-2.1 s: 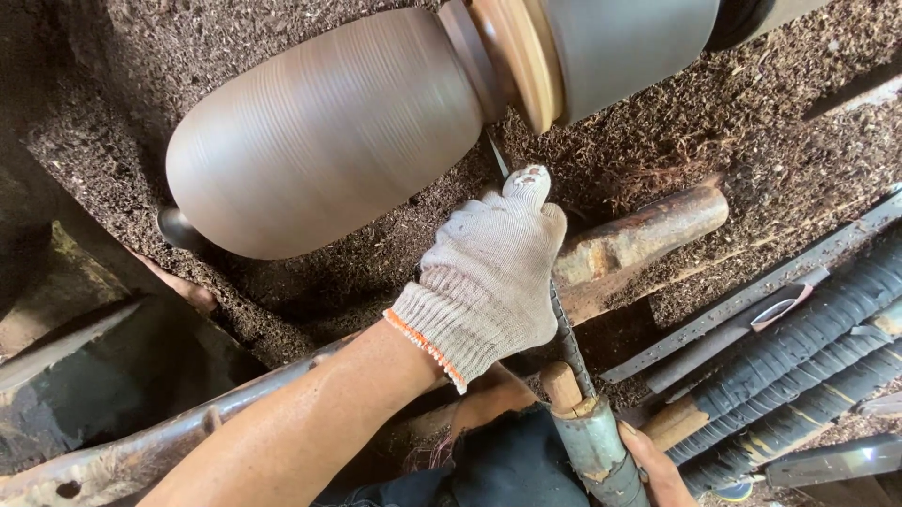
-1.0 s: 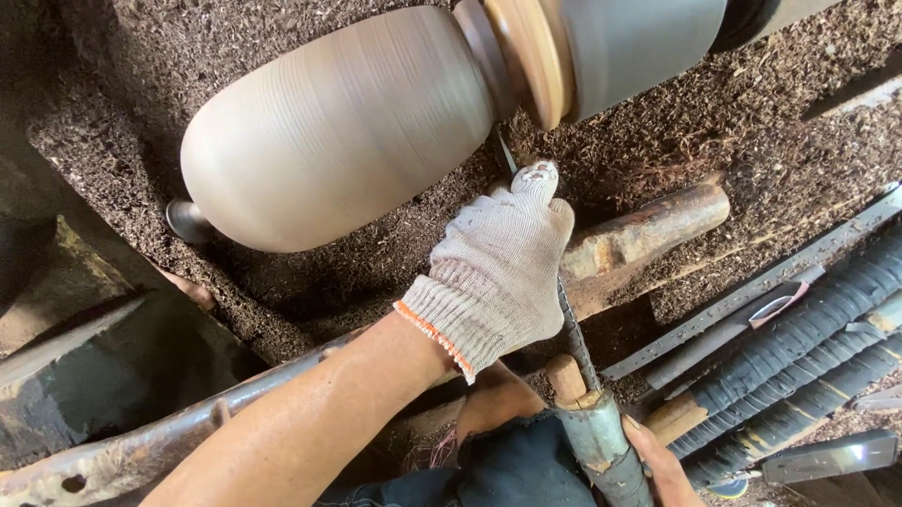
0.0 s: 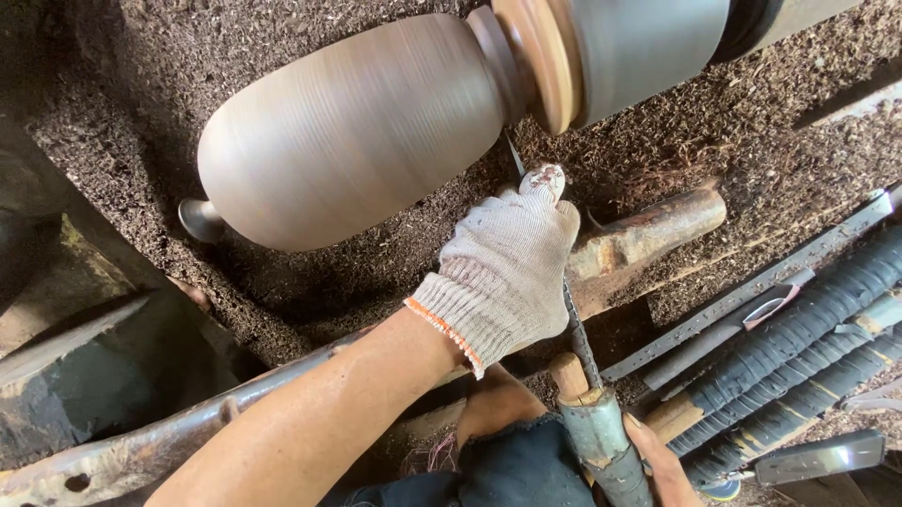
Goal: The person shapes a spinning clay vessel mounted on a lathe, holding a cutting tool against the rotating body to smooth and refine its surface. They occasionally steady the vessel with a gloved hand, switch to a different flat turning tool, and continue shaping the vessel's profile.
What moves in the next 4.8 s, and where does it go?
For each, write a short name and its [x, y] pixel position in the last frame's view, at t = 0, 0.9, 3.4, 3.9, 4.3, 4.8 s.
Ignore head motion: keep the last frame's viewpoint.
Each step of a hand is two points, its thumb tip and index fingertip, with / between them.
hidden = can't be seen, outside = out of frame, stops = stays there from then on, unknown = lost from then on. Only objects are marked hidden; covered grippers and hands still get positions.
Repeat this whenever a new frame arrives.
long turning chisel with black-wrapped wooden handle: [598, 430] [597, 425] [655, 410] stops
left hand: [551, 293]/[545, 244] [549, 295]/[545, 252] [561, 304]/[549, 262] [568, 312]/[555, 266] [572, 311]/[560, 268] [573, 315]/[560, 253]
right hand: [634, 419]/[602, 416] [634, 414]/[598, 421] [693, 403]/[649, 434] [692, 402]/[649, 429] [692, 402]/[653, 422] [699, 407]/[656, 428]

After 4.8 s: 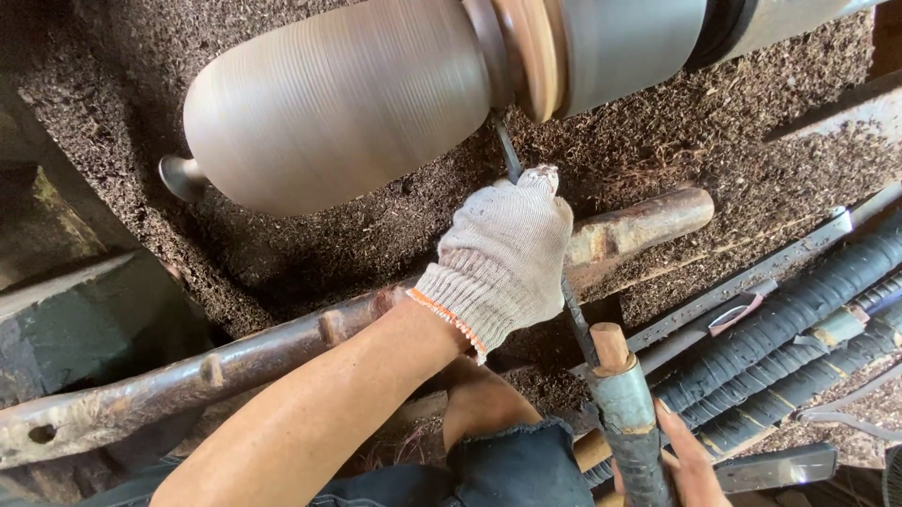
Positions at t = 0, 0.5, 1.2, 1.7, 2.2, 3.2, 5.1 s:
long turning chisel with black-wrapped wooden handle: [623, 400] [643, 399] [637, 397] [657, 397] [657, 395] [647, 400] [672, 285]
left hand: [544, 292]/[535, 230] [549, 280]/[535, 241] [545, 281]/[532, 248] [545, 283]/[530, 254] [545, 287]/[533, 254] [544, 285]/[534, 252] [312, 163]/[335, 58]
right hand: [664, 404]/[621, 425] [666, 458]/[683, 403] [636, 453]/[678, 392] [657, 463]/[682, 386] [673, 472]/[696, 395] [648, 461]/[671, 390] [590, 407]/[567, 375]

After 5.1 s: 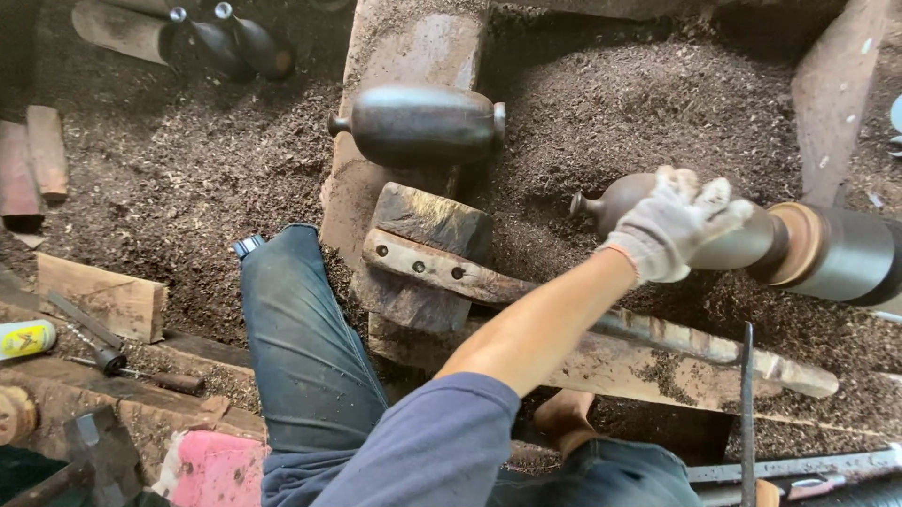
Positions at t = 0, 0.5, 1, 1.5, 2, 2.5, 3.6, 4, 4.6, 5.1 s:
long turning chisel with black-wrapped wooden handle: [748, 451] [651, 501] outside outside outside outside outside stops
long turning tool with black wrap and pale collar: [860, 499] [860, 499] [860, 499] [860, 499] [860, 499] [860, 499] [860, 499] [860, 499] outside outside
wide flat steel scraper: [796, 466] [796, 466] [796, 466] [796, 466] [796, 466] [796, 466] [796, 466] [796, 466] [796, 466] [848, 472]
left hand: [677, 236]/[743, 209] [669, 268]/[724, 186] [828, 290]/[841, 203] [786, 259]/[808, 196] [684, 255]/[755, 179] [612, 230]/[654, 143] [635, 185]/[625, 142] [610, 196]/[621, 152] [613, 191]/[643, 148] [621, 203]/[646, 154]

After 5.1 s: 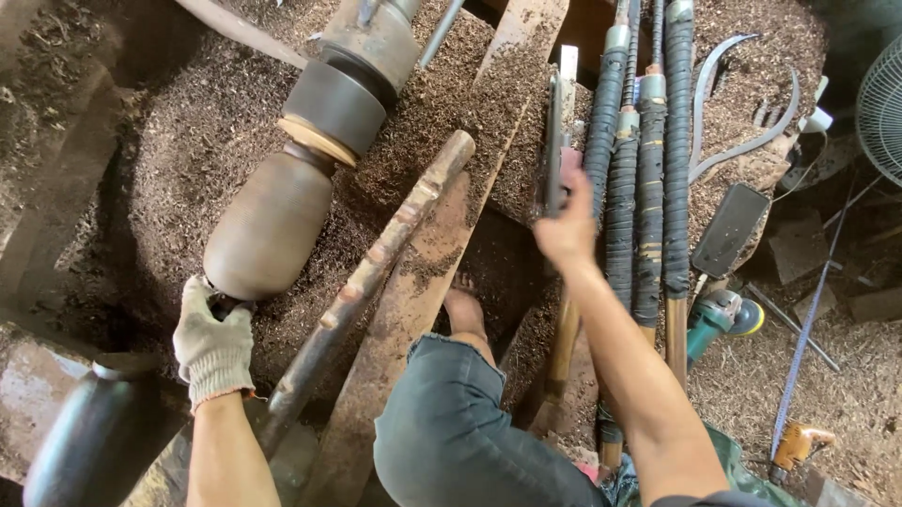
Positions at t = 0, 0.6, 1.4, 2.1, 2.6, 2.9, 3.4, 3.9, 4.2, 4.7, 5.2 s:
wide flat steel scraper: [552, 155] [596, 125] [578, 156] stops
narrow pointed flat steel blade: hidden [561, 120] [506, 192] [506, 150] [515, 173] [410, 186] [347, 181] [341, 181] [336, 179] [333, 172] [340, 182]
left hand: [237, 310]/[198, 276] [241, 300]/[205, 265] [405, 255]/[377, 214] [414, 227]/[387, 190] [401, 225]/[385, 196] [379, 219]/[377, 198] [371, 180]/[385, 182] [361, 181]/[373, 184] stops
right hand: [542, 224]/[568, 160] [566, 191]/[582, 175] [710, 154]/[721, 137] [562, 160]/[537, 155] [621, 180]/[629, 177] [504, 251]/[496, 237] [468, 264]/[455, 228] [442, 259]/[430, 227] [435, 256]/[424, 227] [438, 247]/[425, 220] [433, 255]/[420, 229]

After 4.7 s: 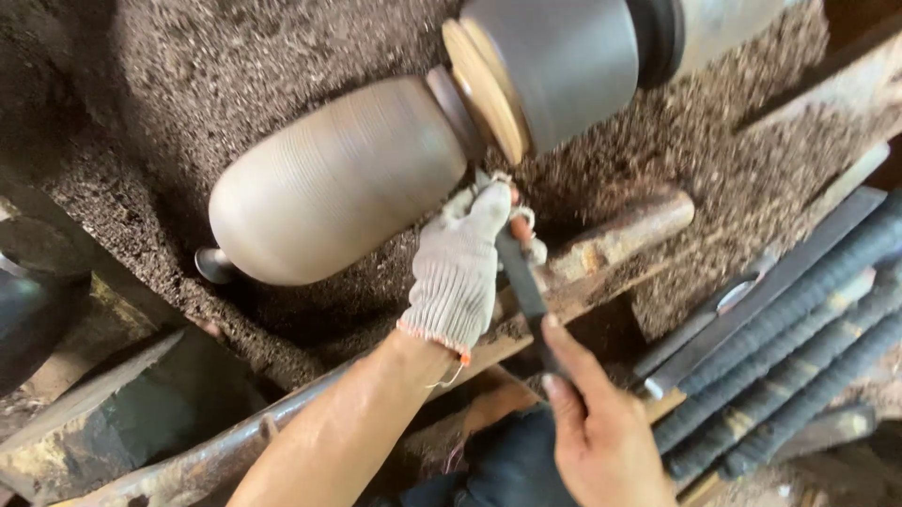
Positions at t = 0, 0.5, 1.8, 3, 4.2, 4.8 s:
narrow pointed flat steel blade: [524, 289] [514, 290] [555, 256] [506, 289] [519, 275] [543, 250]
left hand: [501, 191]/[512, 195] [493, 185]/[504, 194] [498, 180]/[512, 185] [482, 178]/[492, 181] [482, 174]/[497, 180] [482, 177]/[500, 182]
right hand: [552, 377]/[555, 321] [531, 368]/[535, 316] [599, 330]/[586, 279] [513, 369]/[522, 312] [537, 368]/[539, 319] [593, 327]/[576, 277]

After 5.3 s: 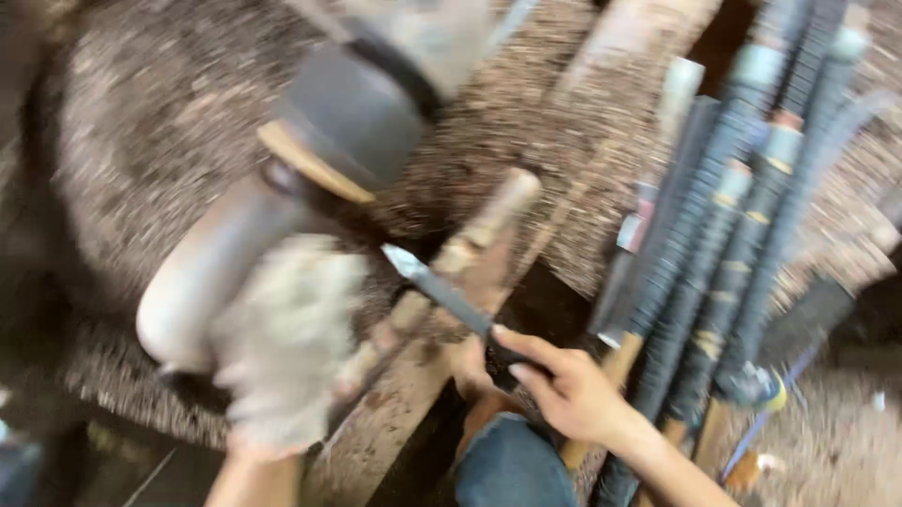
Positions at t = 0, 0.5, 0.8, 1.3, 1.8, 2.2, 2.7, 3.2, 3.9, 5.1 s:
wide flat steel scraper: [655, 218] [655, 218] [655, 218] [673, 204] [527, 306] [454, 288] [445, 282] [434, 288] [446, 298] [440, 310]
narrow pointed flat steel blade: [458, 307] [579, 197] stops
left hand: [343, 269]/[336, 247] [332, 236]/[276, 187] [325, 250]/[250, 185] [343, 203]/[254, 169] [416, 312]/[375, 274] [371, 207]/[386, 207] [355, 189]/[373, 196] [362, 190]/[373, 193] [378, 196]/[388, 205] [378, 196]/[389, 204]
right hand: [522, 373]/[506, 333] [569, 274]/[600, 243] [584, 319]/[627, 257] [664, 293]/[685, 250] [598, 384]/[598, 348] [542, 355]/[522, 306] [526, 350]/[510, 301] [508, 356]/[491, 308] [516, 375]/[512, 318] [497, 385]/[498, 326]

